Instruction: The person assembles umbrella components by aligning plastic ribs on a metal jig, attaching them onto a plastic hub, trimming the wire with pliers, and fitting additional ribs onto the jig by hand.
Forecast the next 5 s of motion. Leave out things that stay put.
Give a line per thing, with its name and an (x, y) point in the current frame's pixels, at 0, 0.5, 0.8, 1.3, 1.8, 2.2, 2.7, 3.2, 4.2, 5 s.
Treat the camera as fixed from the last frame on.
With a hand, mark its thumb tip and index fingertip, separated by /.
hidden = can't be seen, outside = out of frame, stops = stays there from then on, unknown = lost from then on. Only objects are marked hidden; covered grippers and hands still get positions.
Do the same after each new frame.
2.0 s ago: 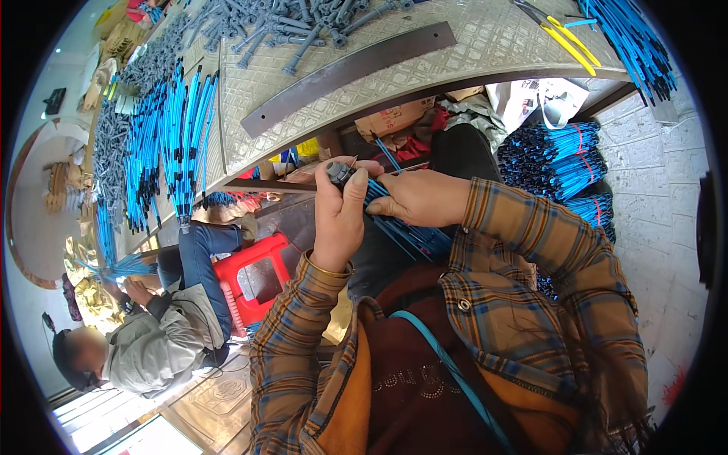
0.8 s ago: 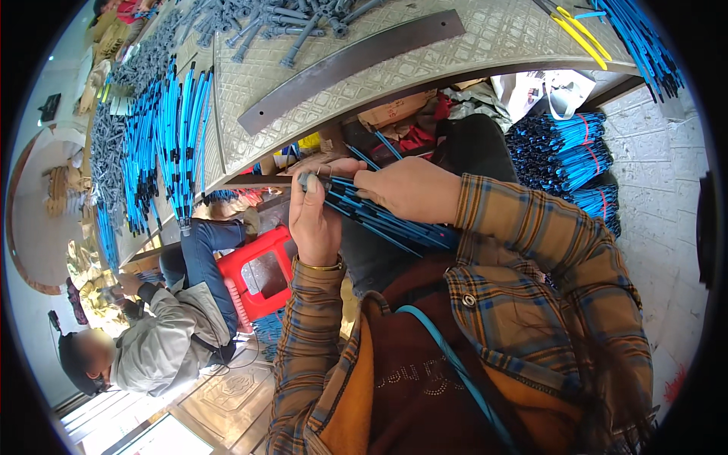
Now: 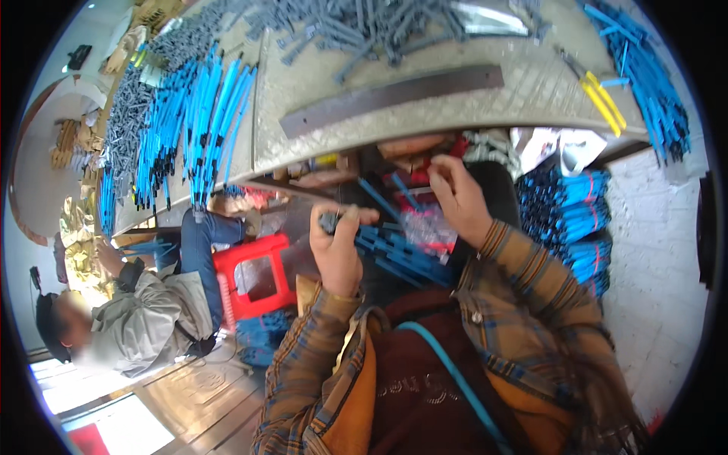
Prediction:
blue umbrella rib assembly: (384, 242) (388, 219) (420, 243) (447, 206) (432, 229) (426, 238) (429, 241) (427, 243) (419, 245) (422, 238)
yellow-handled pliers: (590, 86) (590, 86) (590, 86) (590, 86) (584, 80) (568, 135) (486, 205) (483, 200) (477, 264) (476, 261)
left hand: (356, 210)/(348, 211) (371, 201)/(359, 199) (431, 222)/(419, 212) (456, 189)/(447, 178) (443, 205)/(434, 204) (437, 220)/(426, 217) (441, 227)/(431, 220) (438, 228)/(426, 220) (439, 264)/(430, 229) (442, 266)/(434, 232)
right hand: (419, 203)/(418, 188) (413, 212)/(406, 189) (433, 230)/(423, 211) (461, 191)/(463, 181) (593, 96)/(600, 87) (575, 172)/(575, 162) (516, 208)/(503, 192) (511, 199)/(497, 187) (509, 278)/(480, 281) (506, 280)/(478, 259)

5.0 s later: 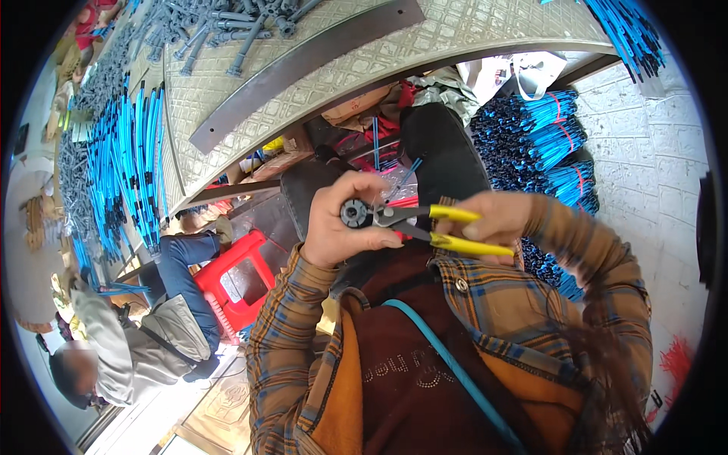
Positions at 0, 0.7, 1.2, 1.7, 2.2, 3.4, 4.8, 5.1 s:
blue umbrella rib assembly: (364, 216) (365, 223) (366, 222) (367, 225) (366, 220) (339, 225) (353, 223) (345, 220)
yellow-handled pliers: (433, 225) (433, 227) (436, 224) (437, 224) (436, 210) (390, 197) (419, 208) (408, 227)
left hand: (395, 241)/(377, 204) (399, 245)/(389, 204) (402, 242)/(389, 203) (402, 241)/(393, 210) (400, 221)/(388, 200) (351, 215)/(336, 199) (377, 230)/(370, 210) (371, 230)/(361, 209)
right hand: (475, 238)/(439, 217) (475, 243)/(445, 241) (459, 230)/(458, 242) (460, 225)/(467, 240) (452, 232)/(458, 218) (409, 214)/(391, 193) (455, 226)/(445, 214) (441, 247)/(445, 237)

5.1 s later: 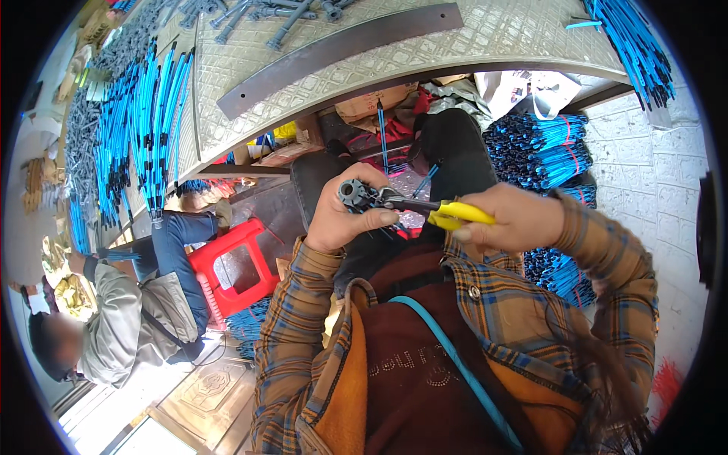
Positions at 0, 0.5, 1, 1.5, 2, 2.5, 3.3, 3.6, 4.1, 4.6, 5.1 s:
blue umbrella rib assembly: (369, 202) (368, 209) (378, 195) (379, 200) (385, 189) (383, 193) (394, 201) (392, 204) (391, 205) stops
yellow-handled pliers: (438, 210) (414, 212) (450, 203) (452, 214) (459, 203) (448, 199) (472, 209) (467, 206) (465, 206) (461, 210) (439, 188)
left hand: (394, 216)/(386, 194) (380, 217)/(374, 189) (387, 209)/(383, 172) (398, 226)/(398, 184) (406, 219)/(406, 178) (403, 217)/(403, 176) (417, 230)/(423, 187) (417, 229)/(420, 190) (413, 230)/(418, 196) (412, 222)/(405, 201) (398, 200)/(391, 165)
right hand: (461, 239)/(464, 232) (429, 238)/(417, 230) (477, 231)/(435, 216) (475, 239)/(435, 222) (487, 243)/(452, 223) (484, 245)/(452, 217) (489, 222)/(482, 237) (488, 227)/(481, 229) (484, 228)/(473, 216) (471, 237)/(477, 233) (455, 219)/(470, 196)

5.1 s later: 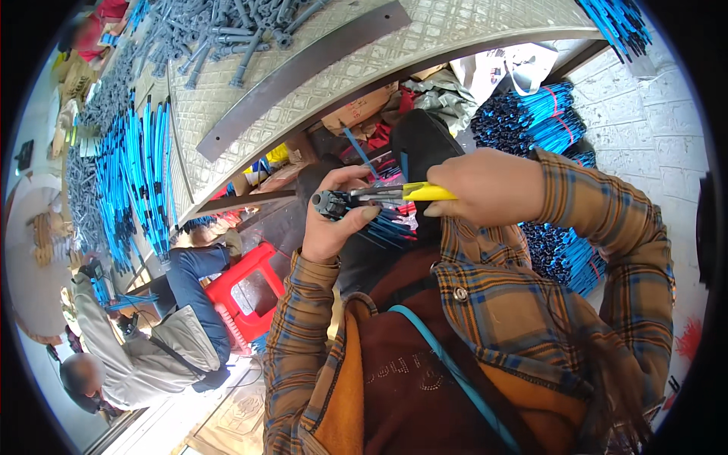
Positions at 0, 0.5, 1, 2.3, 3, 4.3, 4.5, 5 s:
blue umbrella rib assembly: (366, 216) (379, 204) (419, 196) (332, 247) (336, 237) (366, 198) (389, 195) (383, 215)
yellow-handled pliers: (405, 193) (417, 185) (501, 2) outside stops
gray plastic hub tube: (198, 67) (198, 67) (198, 67) (198, 67) (198, 67) (198, 67) (198, 67) (207, 100)
left hand: (377, 209)/(366, 176) (393, 209)/(385, 181) (446, 176)/(443, 145) (292, 212)/(307, 196) (314, 218)/(337, 226) (338, 175)/(347, 159) (215, 88)/(212, 77) (200, 107)/(205, 88)
right hand: (435, 218)/(449, 191) (452, 208)/(468, 183) (523, 29)/(525, 11) (345, 284)/(314, 250) (415, 218)/(343, 173) (379, 202)/(363, 199) (383, 207)/(362, 207) (387, 225)/(360, 218)

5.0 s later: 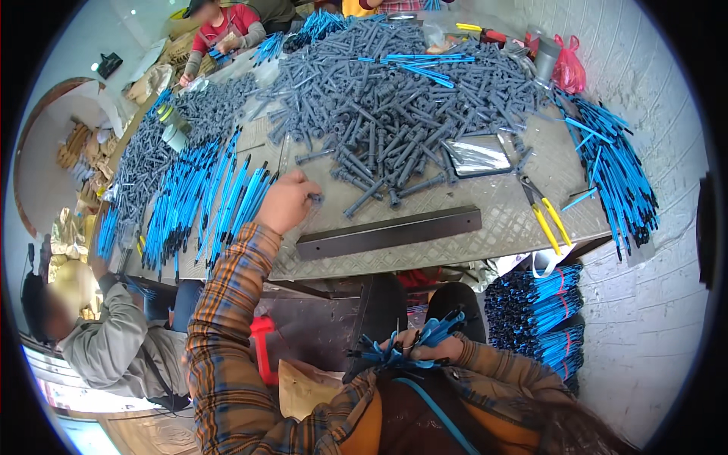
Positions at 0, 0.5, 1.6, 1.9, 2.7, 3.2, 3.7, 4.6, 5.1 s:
blue umbrella rib assembly: (409, 348) (395, 356) (390, 360) (391, 365) (397, 371) (392, 366) (421, 365) (410, 284) (407, 294)
gray plastic hub tube: (315, 198) (385, 318) (386, 349) (386, 354) (387, 363) (383, 359) hidden hidden hidden
left hand: (308, 200)/(319, 188) (381, 329)/(391, 316) (374, 357)/(388, 344) (376, 372)/(389, 347) (389, 373)/(393, 352) (387, 367)/(389, 343) (397, 381)/(400, 355) (400, 316)/(380, 275) (401, 315)/(394, 288)
right hand: (410, 356)/(391, 344) (399, 364)/(389, 354) (393, 364)/(397, 354) (389, 371)/(393, 354) (408, 366)/(387, 347) (398, 362)/(391, 346) (367, 341)/(357, 337) (425, 291)/(413, 288) (406, 308)/(401, 292)

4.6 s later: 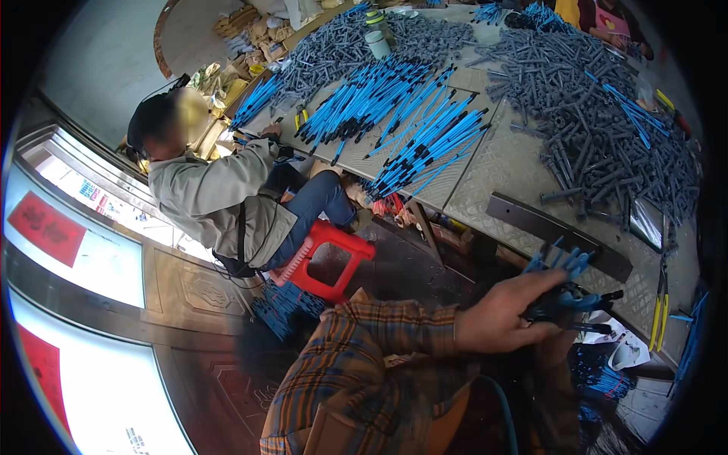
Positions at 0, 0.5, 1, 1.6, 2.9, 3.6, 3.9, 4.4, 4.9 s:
blue umbrella rib assembly: (560, 296) (547, 304) (523, 310) (519, 309) (512, 322) (524, 304) (516, 296) (511, 289) (527, 294)
gray plastic hub tube: hidden hidden (531, 318) (523, 311) (511, 316) (519, 300) (511, 297) (503, 292) (522, 292)
left hand: (549, 317)/(557, 271) (538, 317)/(549, 291) (522, 333)/(544, 308) (518, 325)/(535, 305) (524, 329)/(527, 313) (527, 318)/(531, 296) (517, 313)/(521, 294) (515, 313)/(517, 300) (536, 317)/(535, 305)
right hand: (557, 311)/(547, 302) (533, 315)/(536, 299) (498, 335)/(524, 304) (524, 341)/(528, 312) (514, 332)/(521, 329) (529, 324)/(535, 308) (520, 316)/(526, 306) (580, 311)/(578, 312) (654, 335)/(651, 333)

